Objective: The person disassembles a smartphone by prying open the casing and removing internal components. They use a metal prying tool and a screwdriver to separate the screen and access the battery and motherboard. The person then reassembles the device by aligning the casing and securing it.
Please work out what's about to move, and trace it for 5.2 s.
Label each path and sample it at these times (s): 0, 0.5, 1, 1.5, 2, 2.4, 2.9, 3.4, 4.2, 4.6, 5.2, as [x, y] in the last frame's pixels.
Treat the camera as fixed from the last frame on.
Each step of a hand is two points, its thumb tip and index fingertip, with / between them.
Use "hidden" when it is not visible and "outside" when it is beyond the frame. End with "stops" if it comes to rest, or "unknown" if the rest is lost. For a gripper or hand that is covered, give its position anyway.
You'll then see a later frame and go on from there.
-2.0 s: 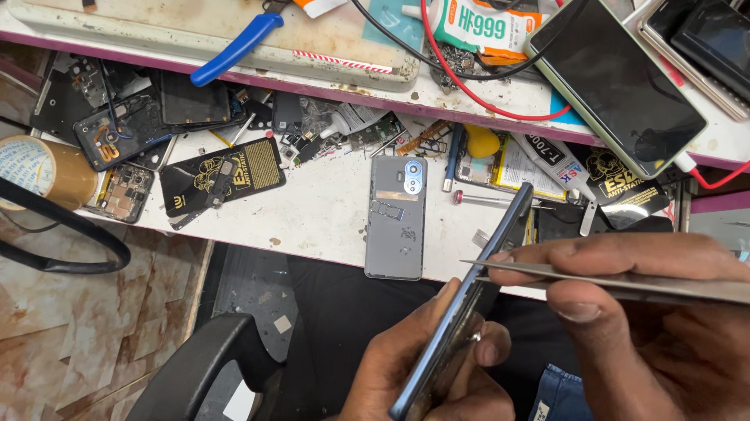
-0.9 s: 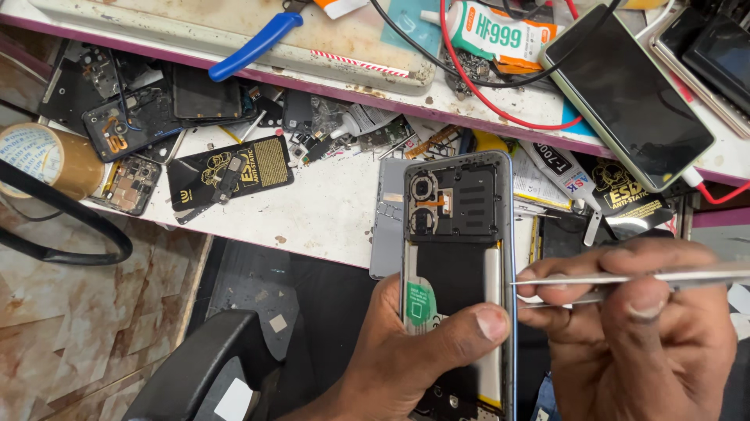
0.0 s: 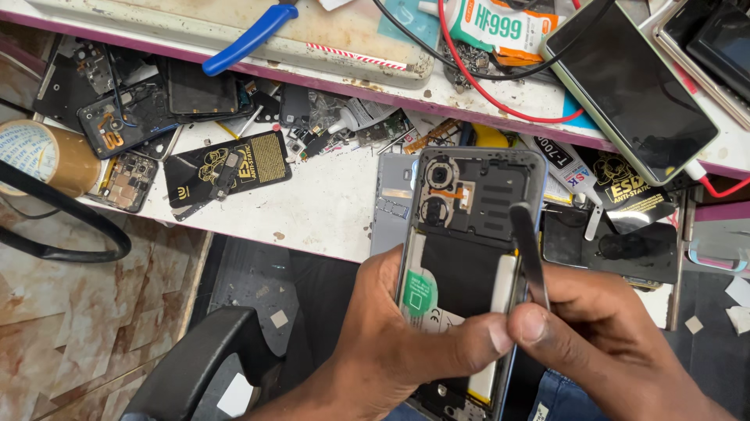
blue-framed smartphone with cracked screen: [466, 287] [477, 294] [481, 291] [457, 285] [457, 301] [470, 304] [475, 305] [463, 312] [466, 307] stops
metal tweezers: [531, 267] [547, 271] [594, 235] [497, 363] [493, 399] [492, 389] [508, 396] [628, 280] [613, 320] [606, 358] [603, 369]
left hand: [509, 327]/[511, 272] [498, 319]/[508, 280] [488, 314]/[505, 288] [511, 310]/[490, 263] [486, 312]/[475, 302] [501, 321]/[484, 277] [482, 290]/[489, 281] [462, 267]/[484, 288] [454, 261]/[501, 283] [455, 270]/[496, 297] [451, 263]/[503, 307]
right hand: [526, 314]/[488, 308] [534, 321]/[507, 322] [553, 291]/[530, 304] [478, 365]/[487, 361] [461, 418]/[510, 409] [456, 394]/[471, 404] [480, 372]/[486, 389] [707, 213]/[564, 281] [597, 317]/[542, 297] [536, 355]/[514, 313] [550, 376]/[516, 326]

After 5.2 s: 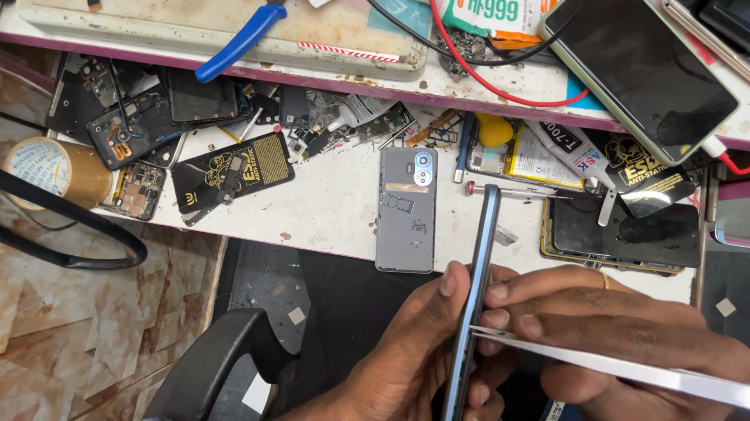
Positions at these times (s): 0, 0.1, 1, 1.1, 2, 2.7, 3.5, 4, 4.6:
blue-framed smartphone with cracked screen: [471, 306] [469, 304] [467, 306] [470, 307] [460, 283] [450, 262] [412, 231] [395, 228] [438, 269]
metal tweezers: [615, 365] [612, 362] [617, 343] [616, 345] [639, 218] [483, 265] [478, 302] [502, 218] [520, 198]
left hand: [448, 257]/[508, 299] [444, 256]/[505, 301] [442, 255]/[500, 320] [447, 257]/[497, 313] [477, 303]/[484, 242] [470, 259]/[447, 205] [452, 246]/[423, 200] [423, 217]/[405, 196] [444, 227]/[459, 239]
right hand: [558, 374]/[521, 320] [549, 367]/[518, 310] [554, 350]/[528, 312] [547, 349]/[524, 313] [581, 261]/[562, 318] [493, 295]/[513, 305] [459, 315]/[471, 322] [502, 242]/[512, 223] [500, 254]/[503, 193]

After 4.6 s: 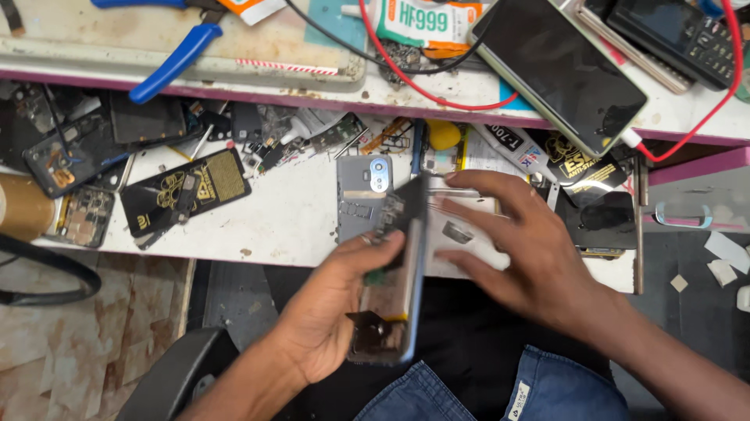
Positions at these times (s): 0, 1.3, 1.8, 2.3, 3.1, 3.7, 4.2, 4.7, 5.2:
blue-framed smartphone with cracked screen: [393, 275] [396, 288] [390, 295] [392, 305] [407, 304] [399, 283] [420, 306] [421, 307] [416, 319]
small metal prying blade: [457, 233] [457, 233] [443, 246] [444, 250] [446, 259] [455, 257] [492, 256] [486, 254] [489, 278]
left hand: [393, 235]/[411, 245] [395, 227]/[411, 231] [388, 227]/[405, 234] [393, 237]/[410, 243] [415, 260]/[419, 250] [440, 283]/[432, 261] [449, 285]/[445, 274] [447, 291]/[442, 279] [482, 326]/[449, 304]
right hand: [447, 256]/[443, 199] [450, 239]/[467, 234] [457, 256]/[452, 229] [452, 260]/[449, 237] [466, 272]/[463, 239] [464, 276]/[479, 252] [498, 277]/[505, 244] [485, 277]/[494, 245] [490, 312]/[516, 301]

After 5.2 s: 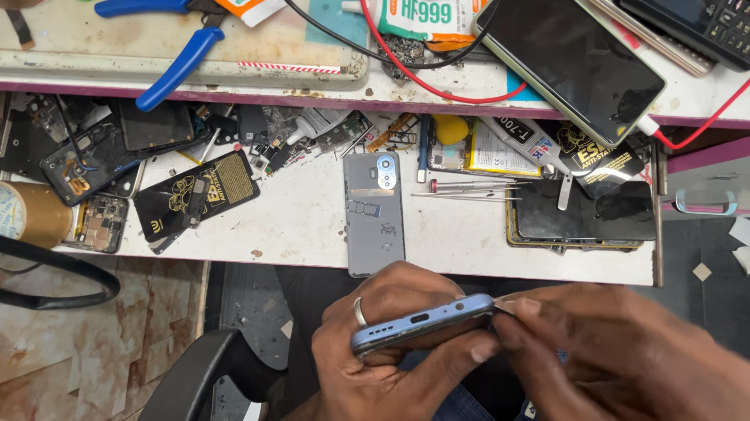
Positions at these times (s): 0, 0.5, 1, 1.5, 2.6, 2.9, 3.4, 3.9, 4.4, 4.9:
blue-framed smartphone with cracked screen: [424, 330] [415, 321] [417, 336] [399, 357] [410, 355] [417, 365] [428, 374] [423, 396] [422, 373] [417, 385]
small metal prying blade: [499, 305] [500, 295] hidden hidden [530, 272] [532, 276] hidden hidden hidden hidden
left hand: [493, 338]/[459, 314] [484, 349]/[459, 317] [429, 281]/[433, 253] [382, 240]/[489, 303] [413, 249]/[480, 295] [431, 259]/[499, 319] [460, 301]/[492, 305] [463, 299]/[497, 319] [469, 261]/[493, 316] [469, 267]/[472, 316]
right hand: [502, 321]/[530, 310] [526, 295]/[530, 279] [479, 343]/[478, 321] [440, 336]/[424, 279] [482, 309]/[474, 268] [483, 302]/[470, 264] [515, 333]/[504, 301] [510, 373]/[495, 326] [436, 416]/[416, 392] [443, 388]/[441, 357]

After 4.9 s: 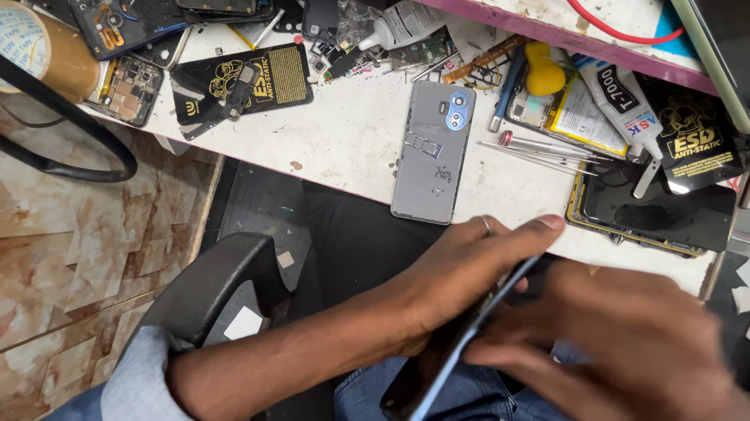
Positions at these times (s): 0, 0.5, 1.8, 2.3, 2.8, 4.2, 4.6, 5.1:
blue-framed smartphone with cracked screen: [459, 339] [451, 352] [436, 375] [435, 373] [429, 384] [433, 370] [434, 371] [430, 383]
left hand: [555, 226]/[524, 283] [554, 271]/[508, 288] [545, 307]/[547, 321] [539, 304]/[528, 312] [551, 333]/[539, 336] [535, 298]/[513, 308] [550, 291]/[522, 330] [539, 316]/[497, 314]
right hand: [496, 348]/[505, 315] [567, 357]/[526, 336] [493, 379]/[474, 386] [499, 411]/[481, 400] [488, 397]/[465, 395] [492, 375]/[471, 364] [488, 372]/[473, 354] [500, 418]/[480, 398]

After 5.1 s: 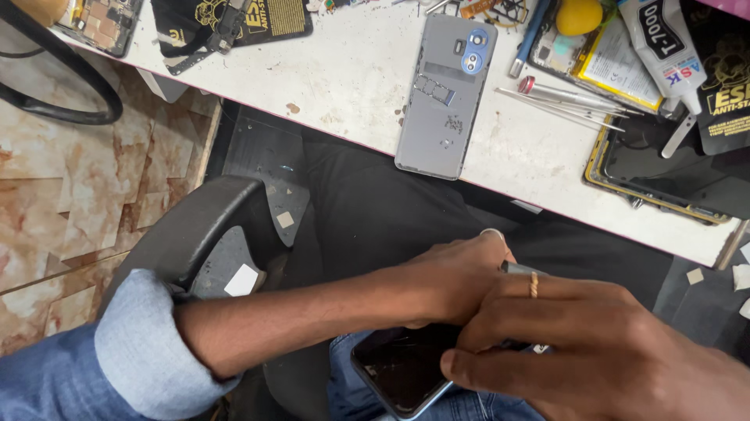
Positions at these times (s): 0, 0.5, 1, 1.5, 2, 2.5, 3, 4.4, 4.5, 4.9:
blue-framed smartphone with cracked screen: [424, 357] [426, 345] [426, 341] [421, 350] [442, 317] [467, 307] [471, 313] [476, 327] [478, 323] [478, 304]
left hand: [541, 291]/[497, 288] [543, 262]/[502, 272] [553, 267]/[501, 293] [541, 277]/[503, 271] [566, 237]/[525, 260] [585, 212]/[534, 282] [599, 221]/[556, 246] [611, 206]/[556, 284] [604, 203]/[567, 273] [583, 167]/[572, 211]
right hand: [498, 394]/[476, 373] [509, 358]/[490, 343] [511, 360]/[495, 343] [490, 388]/[466, 367] [530, 320]/[530, 316] [509, 351]/[512, 300] [492, 357]/[509, 303] [498, 355]/[498, 335] [496, 360]/[494, 333] [505, 349]/[528, 275]

